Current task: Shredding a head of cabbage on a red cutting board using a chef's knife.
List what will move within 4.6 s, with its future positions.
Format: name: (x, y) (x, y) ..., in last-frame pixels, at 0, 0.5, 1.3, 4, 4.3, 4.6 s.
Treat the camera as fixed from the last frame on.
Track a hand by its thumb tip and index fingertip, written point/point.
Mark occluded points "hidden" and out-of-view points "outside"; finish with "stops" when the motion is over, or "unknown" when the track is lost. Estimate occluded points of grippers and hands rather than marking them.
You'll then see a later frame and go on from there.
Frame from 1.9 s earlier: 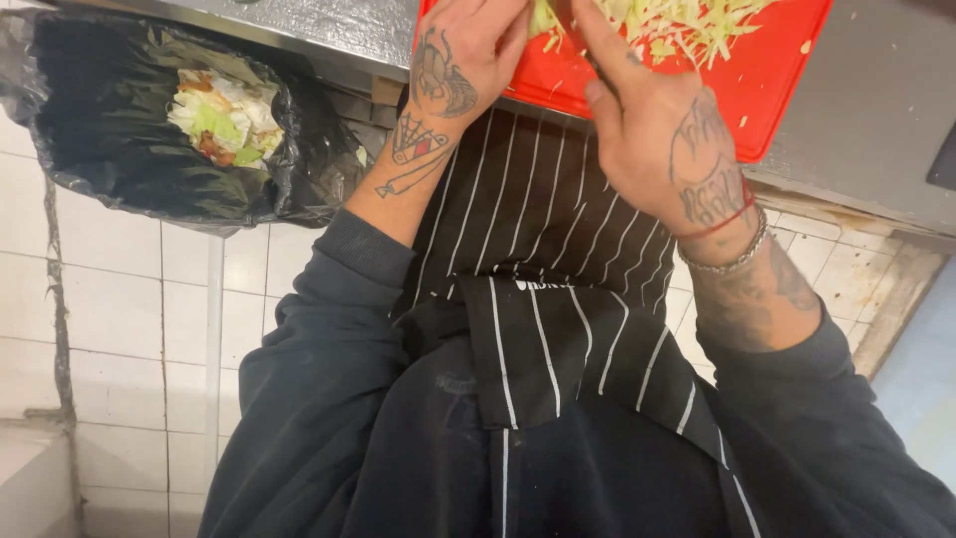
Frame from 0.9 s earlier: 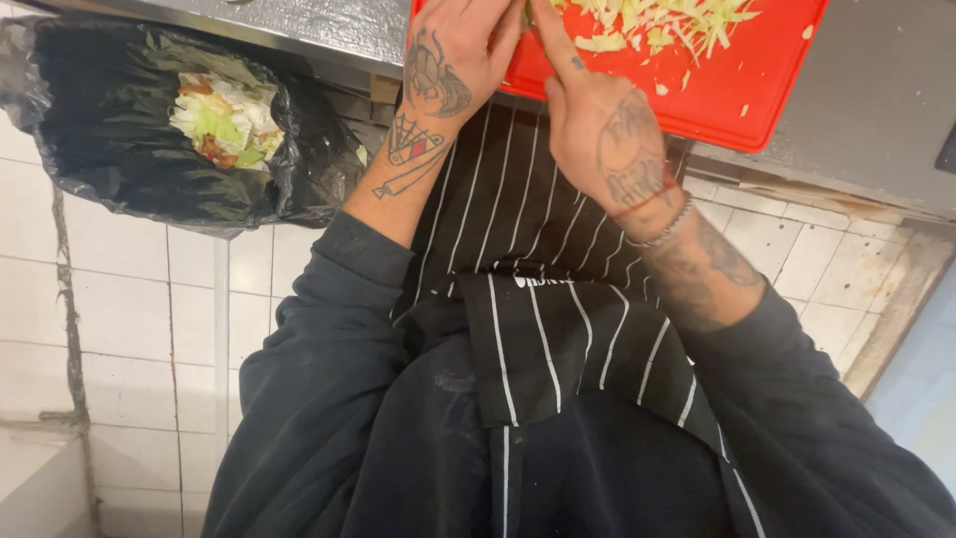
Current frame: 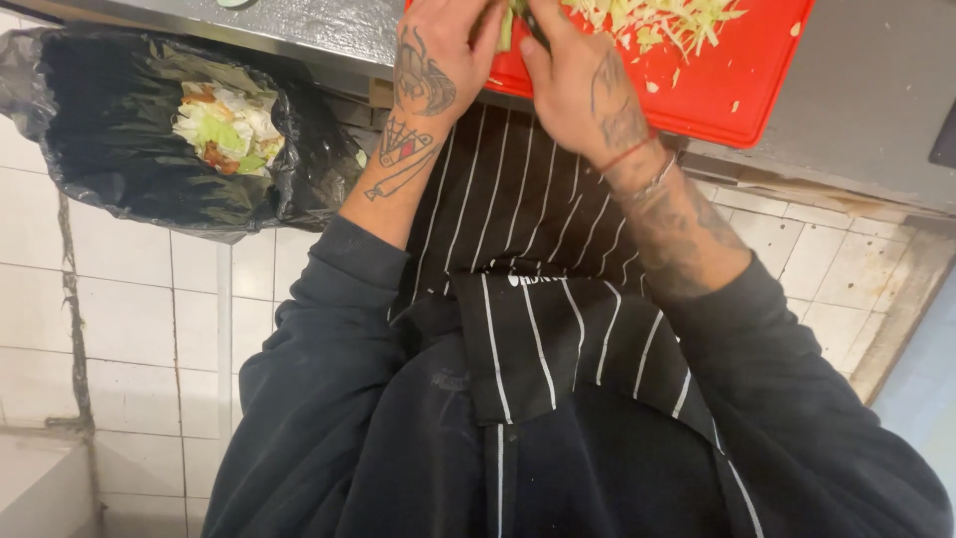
chef's knife with black handle: (521, 12) (535, 31) (512, 22) outside outside (871, 50)
shredded green cabbage: (615, 18) (618, 18) (611, 15) (642, 4) outside outside
right hand: (526, 49)/outside (556, 100)/(556, 8) (538, 92)/(532, 3) (563, 86)/outside (650, 87)/outside (823, 139)/(915, 58)

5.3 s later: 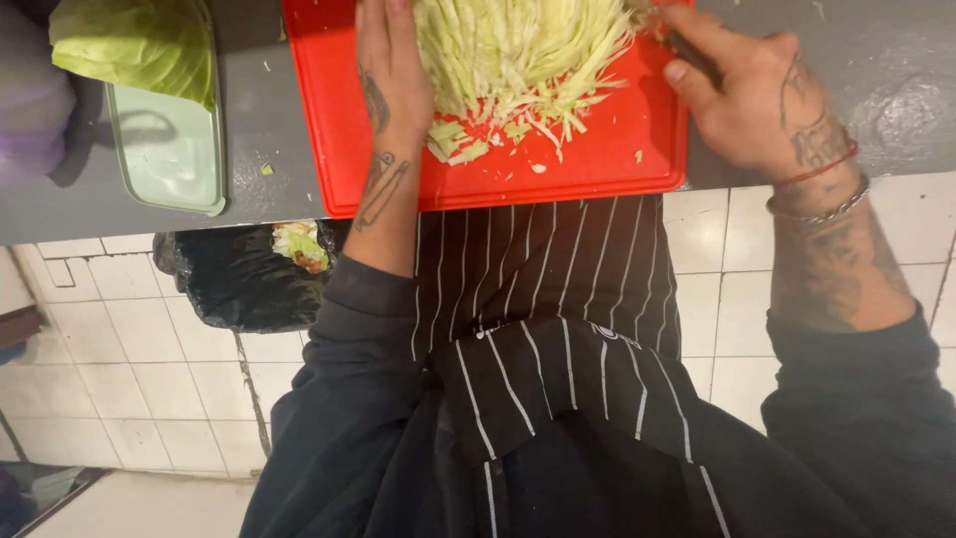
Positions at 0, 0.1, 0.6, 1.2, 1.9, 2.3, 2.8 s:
chef's knife with black handle: (651, 21) (617, 50) (617, 42) (644, 47) (538, 150) (600, 90) (494, 78)
red cutting board: (490, 90) (490, 90) (490, 90) (490, 90) (461, 121) (440, 135) (440, 135)
shredded green cabbage: (515, 57) (499, 65) (434, 115) (434, 115) (434, 115) (447, 142) (430, 142)
left hand: outside (378, 5)/outside (353, 110)/(298, 81) (430, 152)/(326, 90) (326, 67)/(312, 46) (452, 73)/(421, 68) (489, 175)/(425, 47)
right hand: (674, 67)/(673, 15) (635, 108)/(636, 45) (634, 93)/(643, 36) (656, 104)/(657, 83) (580, 247)/(590, 201) (615, 149)/(602, 122) (497, 123)/(484, 100)

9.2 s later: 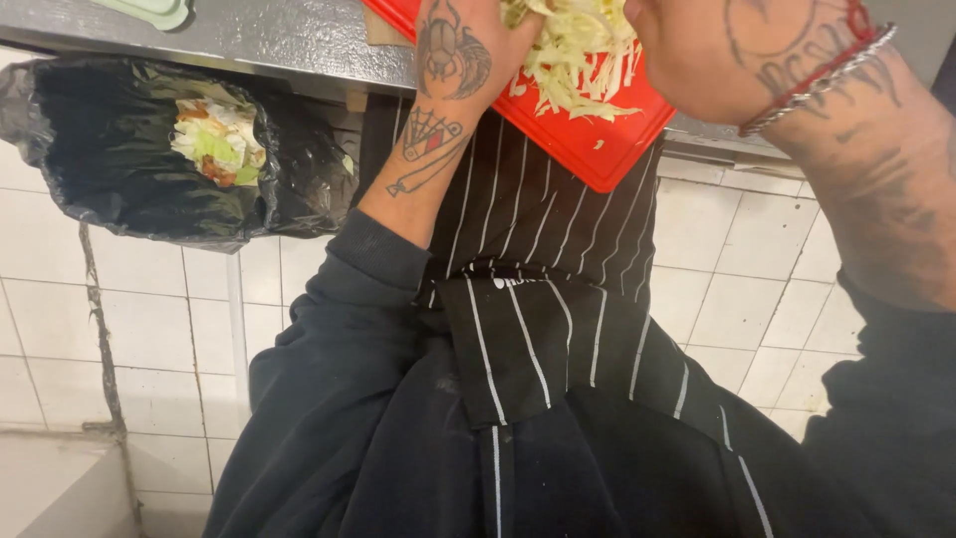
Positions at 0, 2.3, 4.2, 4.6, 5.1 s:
chef's knife with black handle: hidden hidden (699, 74) (625, 83) (624, 52)
red cutting board: (560, 60) (560, 60) hidden (585, 41) outside
shredded green cabbage: (575, 42) (604, 17) (590, 47) (577, 22) outside
left hand: (541, 7)/outside (498, 1)/outside unknown

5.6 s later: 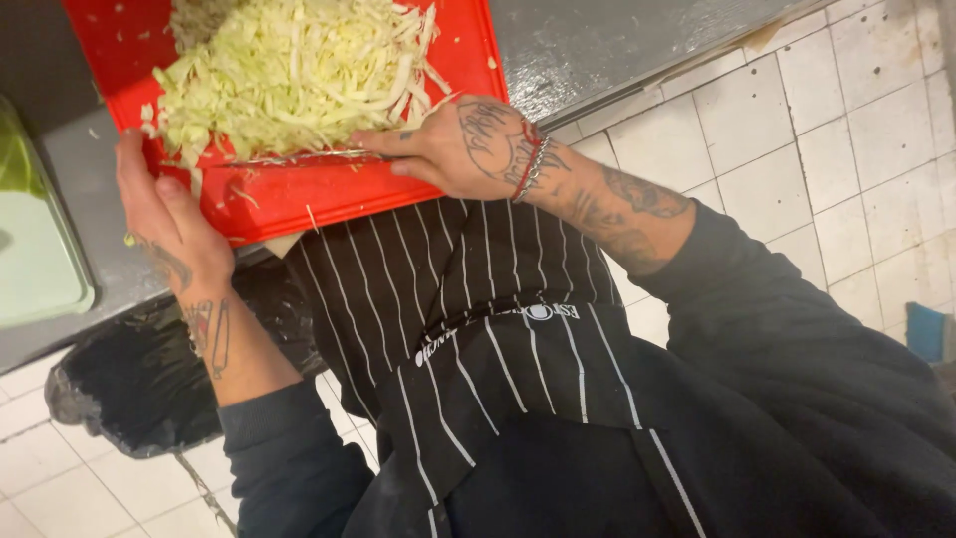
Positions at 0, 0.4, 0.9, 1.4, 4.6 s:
chef's knife with black handle: (317, 157) (343, 170) (332, 182) (332, 182) (407, 35)
red cutting board: (291, 93) (278, 109) (301, 132) stops
shredded green cabbage: (299, 75) (281, 99) (281, 99) (284, 100) (333, 94)
left hand: (167, 175)/(142, 135) (154, 189)/(110, 161) (163, 206)/(114, 193) (144, 149)/(126, 121) (178, 89)/(194, 92)
right hand: (400, 171)/(356, 133) (428, 167)/(391, 110) (425, 139)/(401, 102) (425, 168)/(414, 136) (456, 113)/(445, 49)

